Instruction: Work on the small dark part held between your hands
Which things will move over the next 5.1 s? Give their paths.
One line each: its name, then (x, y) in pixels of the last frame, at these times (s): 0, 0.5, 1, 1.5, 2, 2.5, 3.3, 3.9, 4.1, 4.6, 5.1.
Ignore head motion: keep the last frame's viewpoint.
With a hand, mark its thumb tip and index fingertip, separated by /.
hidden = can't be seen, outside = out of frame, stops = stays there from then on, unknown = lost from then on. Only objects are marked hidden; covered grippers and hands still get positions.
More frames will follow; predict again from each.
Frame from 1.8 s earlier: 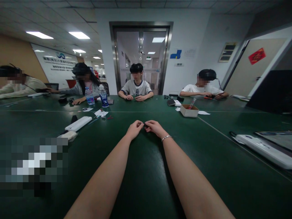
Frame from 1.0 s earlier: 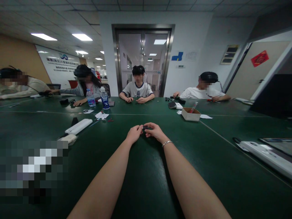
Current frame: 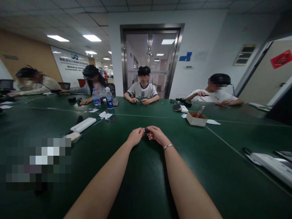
small dark part: (146, 131) (147, 132) (145, 133) (146, 131) (146, 131) (147, 132) (146, 142) stops
left hand: (144, 128)/(144, 134) (146, 129)/(145, 135) (144, 129)/(144, 135) (145, 128)/(144, 134) (145, 128)/(145, 134) (145, 130)/(145, 135) (143, 137)/(142, 143) (143, 139)/(143, 145) (143, 139)/(143, 144) (142, 139)/(143, 144) (142, 138)/(142, 142)
right hand: (147, 128)/(147, 129) (146, 128)/(146, 130) (145, 129)/(144, 130) (146, 129)/(146, 127) (146, 130)/(146, 127) (147, 131)/(147, 128) (144, 137)/(144, 138) (143, 141)/(143, 139) (144, 138)/(144, 140) (144, 140)/(143, 139) (146, 136)/(145, 139)

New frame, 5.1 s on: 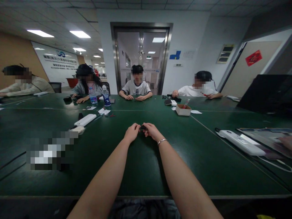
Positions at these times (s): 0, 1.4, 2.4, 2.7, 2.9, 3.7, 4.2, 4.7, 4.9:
right hand: (143, 124)/(143, 126) (142, 125)/(142, 125) (144, 125)/(142, 125) (142, 128)/(142, 126) (141, 128)/(142, 126) (141, 129)/(141, 127) (141, 129)/(141, 127) (142, 125)/(142, 127) (142, 125)/(143, 127)

